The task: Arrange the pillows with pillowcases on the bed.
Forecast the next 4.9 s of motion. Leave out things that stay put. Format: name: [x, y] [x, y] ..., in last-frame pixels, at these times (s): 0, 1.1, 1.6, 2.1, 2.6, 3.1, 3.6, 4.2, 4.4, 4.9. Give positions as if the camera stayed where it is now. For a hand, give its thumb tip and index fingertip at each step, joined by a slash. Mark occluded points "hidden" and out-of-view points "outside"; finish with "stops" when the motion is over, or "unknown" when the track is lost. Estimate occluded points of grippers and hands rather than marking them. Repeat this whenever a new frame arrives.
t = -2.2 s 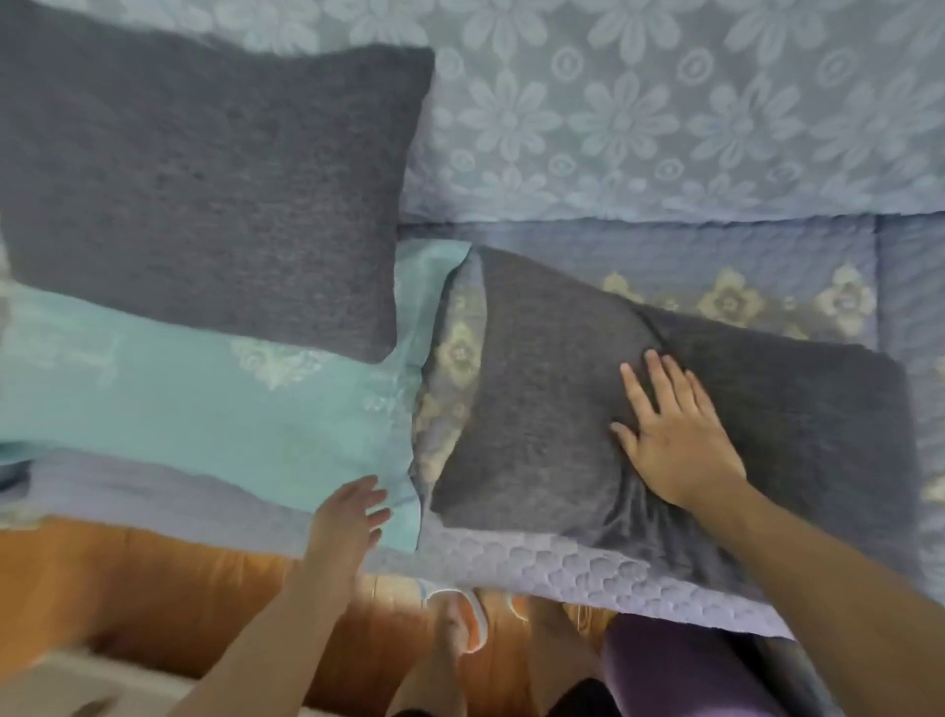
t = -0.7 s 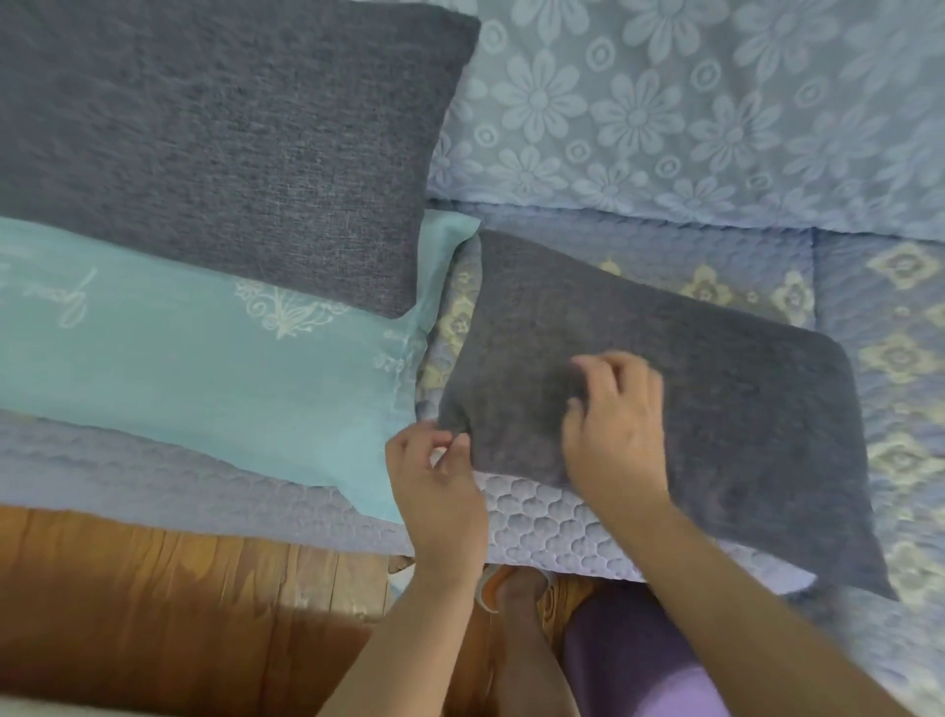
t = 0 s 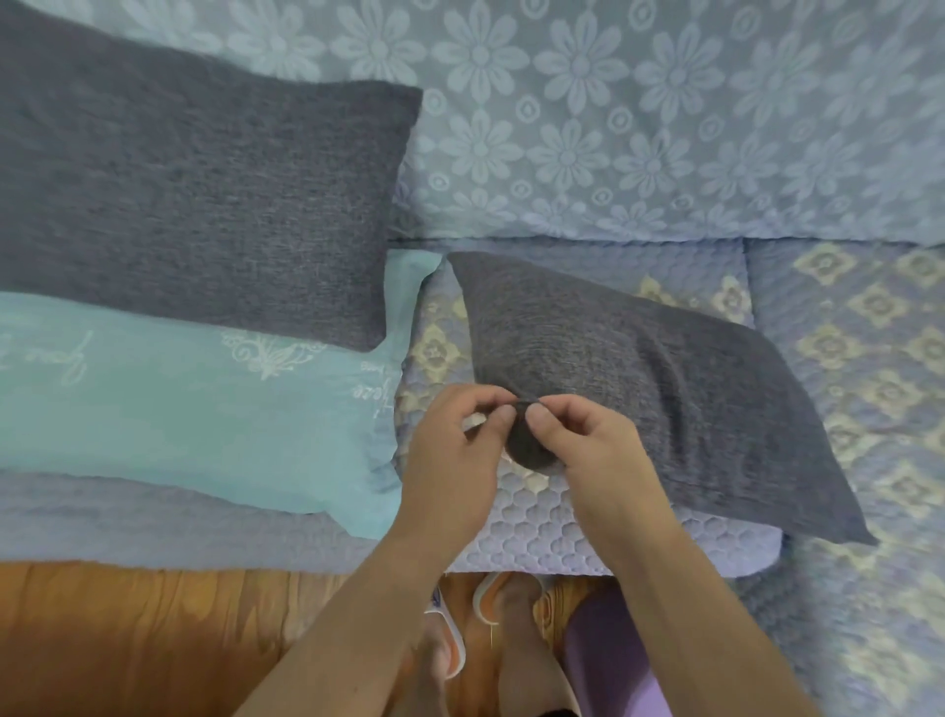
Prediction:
dark gray pillow: [650, 392] [616, 406] [601, 423] [579, 416] [619, 446] [612, 526] [767, 623] hidden [829, 499] outside
left hand: [508, 409]/[523, 399] [445, 455]/[450, 437] [385, 527]/[388, 529] [379, 459]/[390, 472] [460, 348]/[461, 367] [493, 487]/[479, 447] [415, 498]/[420, 534] unknown
right hand: [528, 414]/[516, 418] [473, 452]/[462, 425] [558, 472]/[569, 409] [535, 333]/[542, 321] [575, 389]/[581, 401] [829, 444]/[870, 424] outside unknown

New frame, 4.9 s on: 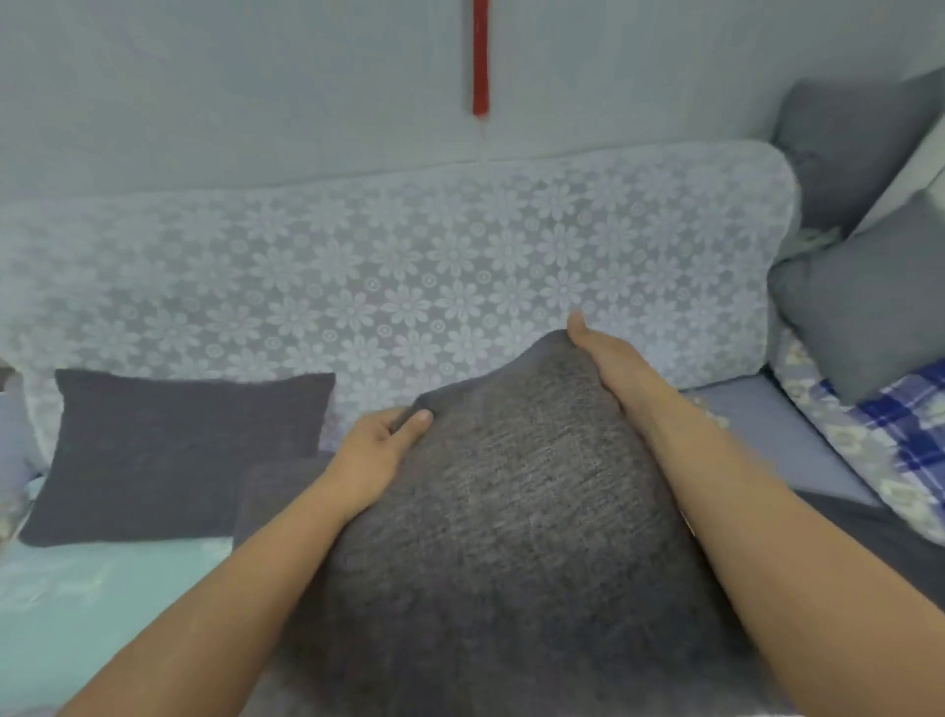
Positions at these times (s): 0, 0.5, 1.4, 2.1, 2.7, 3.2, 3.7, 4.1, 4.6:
dark gray pillow: [509, 554] [401, 469] [429, 492] [495, 499] [473, 431] [474, 544] stops
left hand: [432, 409]/[418, 455] [310, 401]/[334, 404] [265, 422]/[312, 425] [382, 428]/[373, 473] [321, 282]/[326, 334] [473, 503]/[465, 485] [429, 557]/[437, 555] [447, 557]/[442, 536] [436, 546]/[433, 525]
right hand: [573, 312]/[557, 342] [601, 368]/[605, 367] [520, 362]/[502, 368] [603, 437]/[607, 447] [611, 327]/[592, 361] [610, 528]/[621, 515] [518, 522]/[529, 508] [507, 502]/[515, 485] [536, 537]/[562, 525]

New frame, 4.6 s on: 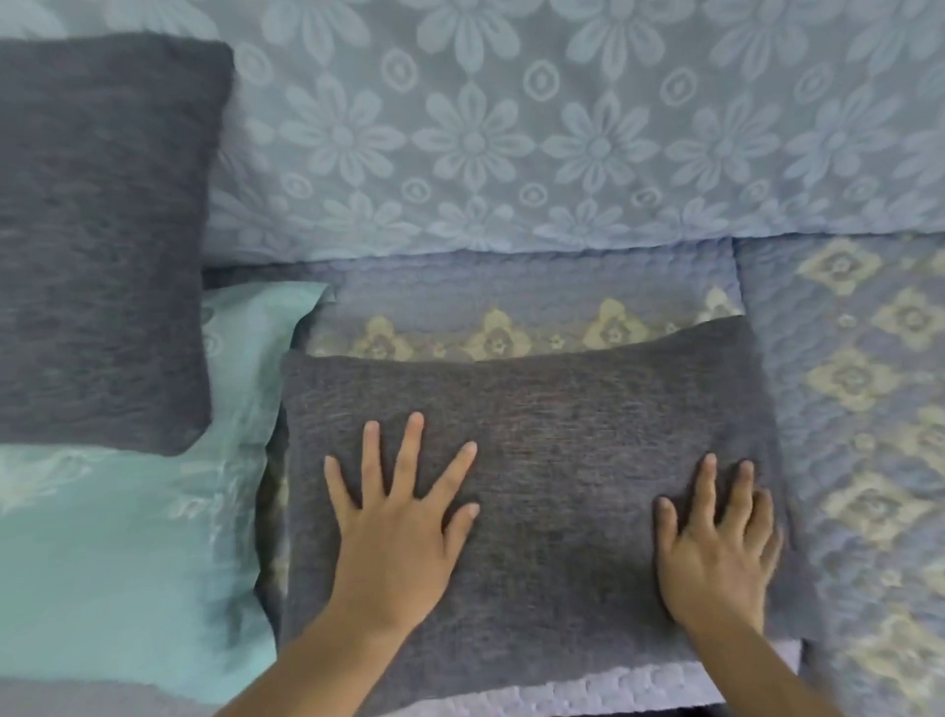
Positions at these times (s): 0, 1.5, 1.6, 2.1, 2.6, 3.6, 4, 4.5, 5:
dark gray pillow: [539, 510] [551, 435] [553, 426] [553, 486] [551, 436] [532, 436] [508, 411] [531, 423] [550, 436]
left hand: [465, 506]/[460, 453] [561, 386]/[547, 346] [565, 359]/[549, 321] [477, 525]/[457, 483] [572, 405]/[542, 385] [334, 387]/[270, 352] [561, 467]/[564, 396] [556, 482]/[564, 419] [484, 475]/[486, 414]
right hand: [667, 506]/[712, 481] [589, 392]/[621, 365] [596, 366]/[625, 340] [632, 440]/[635, 402] [671, 417]/[693, 389] [661, 476]/[713, 428] [745, 618]/[757, 573] [735, 504]/[736, 509] [608, 417]/[634, 380]

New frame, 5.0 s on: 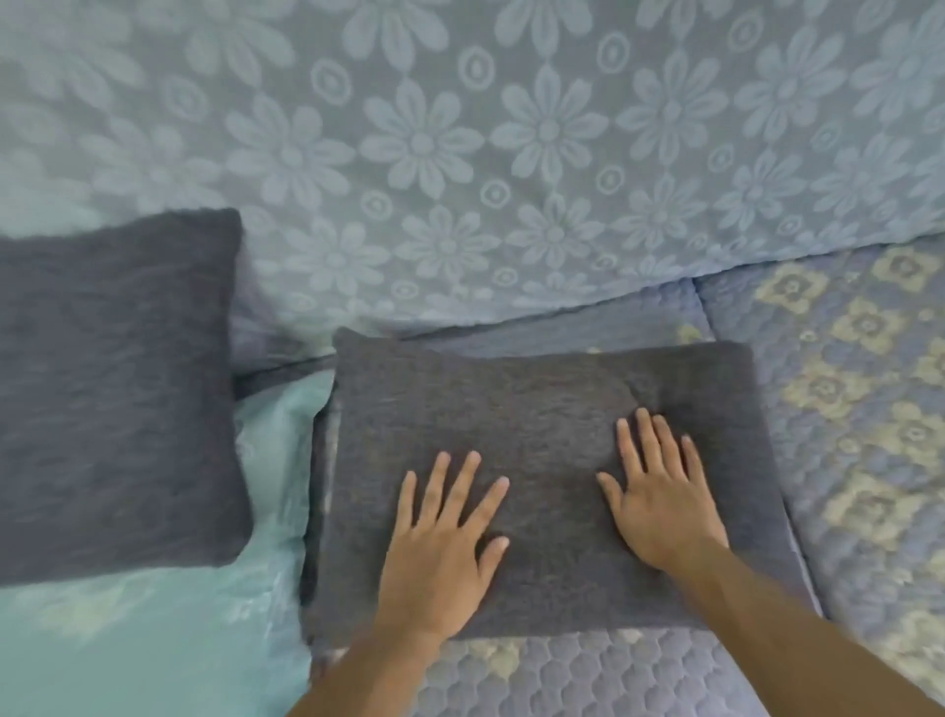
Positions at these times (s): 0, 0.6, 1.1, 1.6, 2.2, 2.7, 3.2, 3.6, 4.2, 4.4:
dark gray pillow: [554, 491] [532, 485] [564, 494] [544, 537] [656, 553] outside outside outside stops
dark gray pillow: [115, 399] [115, 399] [115, 399] [115, 399] [115, 399] [115, 399] [115, 399] [115, 399] [115, 399] outside
left hand: [500, 535]/[494, 477] [389, 479]/[334, 423] [743, 300]/[714, 291] [708, 446]/[661, 426] [633, 450]/[560, 456] outside/[941, 57] [931, 154]/[879, 104] [694, 262]/[691, 248] outside outside
right hand: [603, 464]/[623, 423] [723, 367]/[764, 392] [808, 372]/[793, 347] [852, 342]/[823, 329] [889, 473]/[887, 449] outside outside [817, 286]/[810, 252] [200, 535]/[274, 475] [90, 466]/[179, 458]

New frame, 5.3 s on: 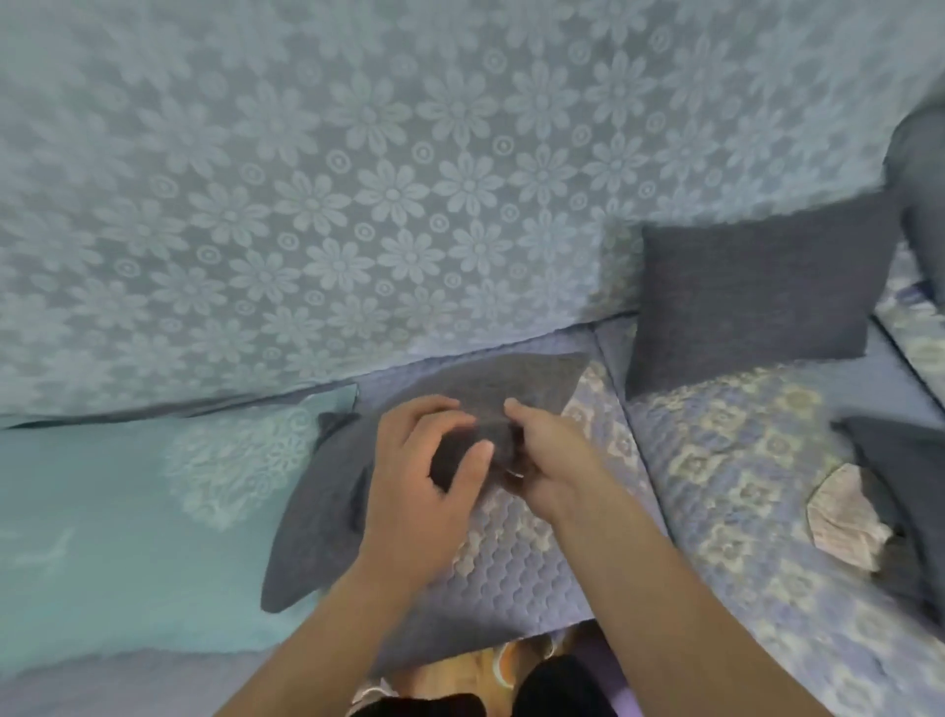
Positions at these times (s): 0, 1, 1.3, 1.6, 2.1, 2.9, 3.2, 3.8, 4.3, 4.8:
dark gray pillow: [406, 466] [379, 393] [370, 394] [374, 393] [368, 406] [361, 400] [360, 397] [360, 394] [356, 393] [349, 394]
left hand: [482, 443]/[475, 423] [315, 420]/[329, 414] [292, 441]/[293, 442] [300, 431]/[306, 437] [291, 426]/[305, 440] [281, 437]/[263, 425] [292, 440]/[261, 440] [275, 419]/[262, 416] [262, 427]/[221, 446] [259, 425]/[207, 434]
right hand: [498, 405]/[490, 419] [328, 436]/[318, 438] [294, 456]/[296, 439] [299, 432]/[315, 447] [292, 459]/[288, 453] [318, 428]/[302, 423] [312, 436]/[303, 416] [305, 449]/[273, 425] [301, 446]/[283, 417] [296, 450]/[281, 423]

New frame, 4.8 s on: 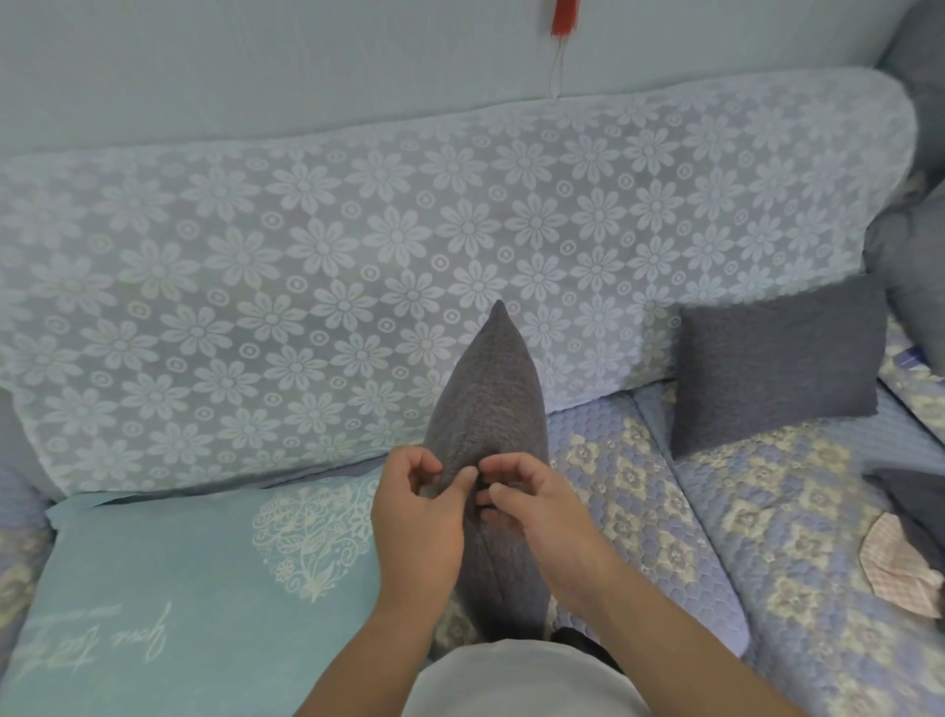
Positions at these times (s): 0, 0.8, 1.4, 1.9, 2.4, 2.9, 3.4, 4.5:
dark gray pillow: [489, 451] [409, 489] [384, 502] [578, 521] [578, 539] [564, 535] [560, 535] [619, 477]
left hand: [469, 471]/[444, 477] [261, 518]/[247, 518] [343, 524]/[301, 496] [541, 500]/[528, 474] [562, 516]/[552, 510] [543, 515]/[519, 491] [547, 494]/[526, 469] [665, 438]/[664, 433]
right hand: [492, 492]/[478, 470] [503, 472]/[498, 458] [501, 506]/[495, 541] [664, 488]/[670, 480] [600, 513]/[602, 502] [606, 528]/[606, 495] [721, 596]/[715, 607] [665, 443]/[666, 437]

